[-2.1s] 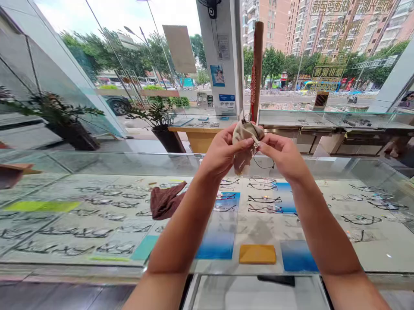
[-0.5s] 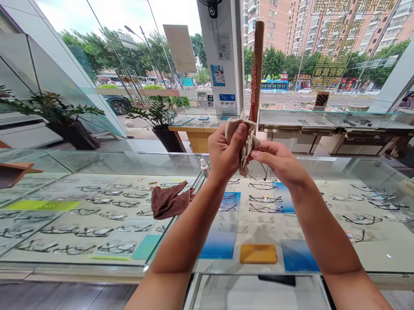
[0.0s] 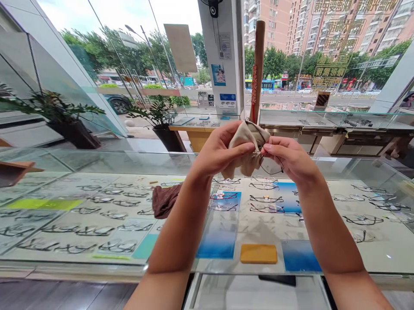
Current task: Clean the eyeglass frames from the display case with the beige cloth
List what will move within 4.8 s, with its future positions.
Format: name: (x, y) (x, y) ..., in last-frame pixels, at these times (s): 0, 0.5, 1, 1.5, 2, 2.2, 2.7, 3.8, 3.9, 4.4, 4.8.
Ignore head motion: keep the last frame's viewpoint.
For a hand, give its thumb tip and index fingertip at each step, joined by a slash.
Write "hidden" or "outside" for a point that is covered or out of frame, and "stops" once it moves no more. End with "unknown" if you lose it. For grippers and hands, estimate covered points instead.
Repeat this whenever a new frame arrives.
beige cleaning cloth: (246, 146) (248, 145) (247, 147) (247, 147) (246, 147) (246, 145) (241, 143) (249, 141) (251, 141) (245, 134) (270, 142)
thin dark-rimmed eyeglasses: (263, 151) (261, 153) (265, 151) (260, 155) (264, 151) (260, 153) (253, 155) (268, 131) (274, 131) (277, 134) (290, 130)
left hand: (258, 146)/(256, 135) (257, 130)/(251, 137) (257, 148)/(254, 143) (258, 131)/(251, 138) (253, 145)/(257, 138) (259, 148)/(256, 132) (242, 119)/(247, 135) (237, 116)/(254, 122) (239, 118)/(256, 121) (231, 110)/(251, 115) (269, 134)/(285, 131)
right hand: (260, 146)/(262, 153) (255, 151)/(254, 155) (262, 147)/(265, 155) (253, 152)/(253, 156) (260, 149)/(263, 153) (257, 149)/(257, 152) (247, 157)/(246, 156) (262, 141)/(263, 145) (262, 149)/(256, 146) (263, 138)/(265, 144) (279, 133)/(274, 138)

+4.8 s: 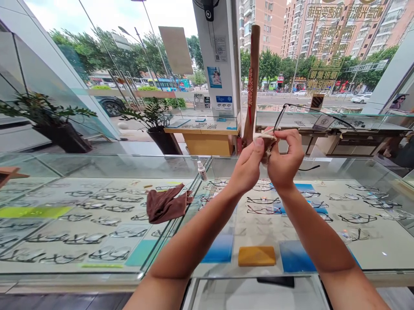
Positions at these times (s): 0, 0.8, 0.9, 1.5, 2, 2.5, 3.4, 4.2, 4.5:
beige cleaning cloth: (265, 144) (240, 143) (236, 148) (226, 143) (234, 151) (224, 143) (227, 149) (229, 146) (229, 146)
thin dark-rimmed eyeglasses: (285, 132) (282, 127) (279, 128) (275, 151) (274, 155) (262, 136) (260, 124) (259, 119) (259, 120)
left hand: (265, 137)/(280, 133) (250, 139)/(253, 147) (245, 140)/(244, 147) (256, 153)/(246, 137) (264, 169)/(261, 133) (253, 149)/(243, 119) (247, 140)/(236, 112) (247, 134)/(230, 109) (248, 136)/(227, 108)
right hand: (274, 135)/(269, 139) (283, 125)/(284, 134) (281, 128)/(283, 135) (276, 149)/(280, 153) (274, 153)/(278, 160) (278, 144)/(278, 125) (274, 137)/(283, 114) (277, 131)/(287, 112) (276, 129)/(287, 115)

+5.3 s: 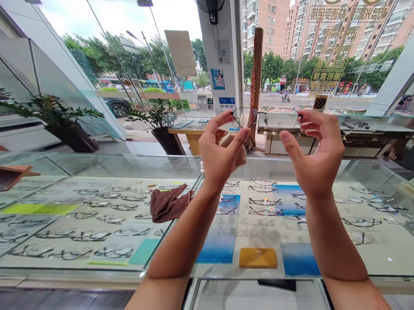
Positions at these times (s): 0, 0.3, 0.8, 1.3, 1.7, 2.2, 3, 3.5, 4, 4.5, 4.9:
beige cleaning cloth: (235, 148) (235, 148) (228, 144) (227, 144) (234, 147) (235, 148) (227, 143) (227, 144) (231, 146) stops
left hand: (248, 131)/(234, 111) (248, 132)/(232, 112) (251, 132)/(225, 113) (250, 132)/(225, 110) (249, 131)/(231, 112) (248, 129)/(234, 114) (251, 133)/(226, 112) (251, 132)/(226, 110) (248, 130)/(228, 112) (248, 134)/(231, 110) (247, 132)/(227, 110)
right hand: (283, 132)/(294, 111) (284, 133)/(294, 110) (283, 133)/(286, 117) (283, 134)/(285, 117) (285, 131)/(293, 108) (284, 131)/(295, 109) (283, 133)/(286, 118) (282, 134)/(286, 118) (280, 132)/(291, 117) stops

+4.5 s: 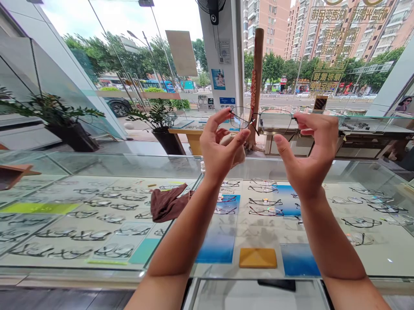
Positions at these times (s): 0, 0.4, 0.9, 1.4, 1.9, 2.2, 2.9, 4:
beige cleaning cloth: (234, 148) (233, 148) (225, 143) (224, 142) (234, 148) (235, 149) (227, 144) (235, 147)
left hand: (249, 134)/(231, 110) (247, 132)/(228, 110) (249, 132)/(216, 112) (246, 137)/(213, 112) (248, 130)/(226, 111) (246, 130)/(230, 113) (247, 133)/(220, 112) (257, 137)/(230, 114)
right hand: (278, 136)/(290, 117) (280, 136)/(290, 116) (278, 134)/(288, 112) (279, 134)/(289, 111) (298, 129)/(291, 118) (298, 130)/(290, 119) (295, 124)/(289, 121) (305, 122)/(298, 119)

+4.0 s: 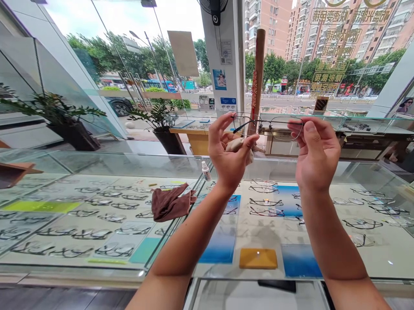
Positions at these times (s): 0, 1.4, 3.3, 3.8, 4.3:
beige cleaning cloth: (237, 147) (245, 171) hidden hidden (224, 172)
thin dark-rimmed eyeglasses: (267, 126) (275, 140) (361, 218) (360, 219) (355, 214)
left hand: (259, 138)/(233, 115) (252, 124)/(266, 137) unknown
right hand: (307, 123)/(300, 120) (273, 149)/(270, 129) (352, 212)/(350, 211) (353, 212)/(351, 212) (340, 200)/(342, 193)

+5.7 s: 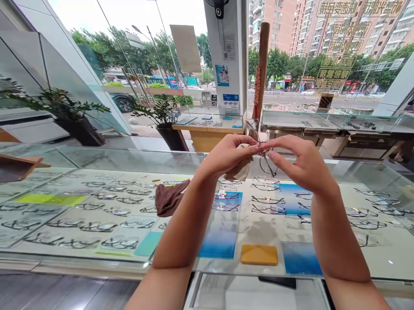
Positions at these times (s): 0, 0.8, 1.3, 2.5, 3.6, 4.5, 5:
beige cleaning cloth: (239, 165) (244, 166) (234, 145) hidden (222, 142) (244, 167) (250, 157)
round wire-rimmed eyeglasses: (264, 155) (268, 145) (275, 147) (291, 130) (293, 129) (267, 144) (266, 143)
small white spray bottle: hidden (206, 165) (206, 165) (206, 165) (210, 123) (239, 143) (255, 131)
left hand: (265, 148)/(259, 152) (265, 146)/(258, 151) (246, 134)/(244, 137) (208, 151)/(203, 146) (212, 113)/(213, 117) (239, 115)/(242, 153) (252, 124)/(250, 156)
right hand: (267, 154)/(258, 151) (268, 145)/(271, 148) (278, 147)/(281, 151) (294, 127)/(296, 133) (299, 122)/(297, 132) (263, 140)/(268, 145) (262, 140)/(267, 146)

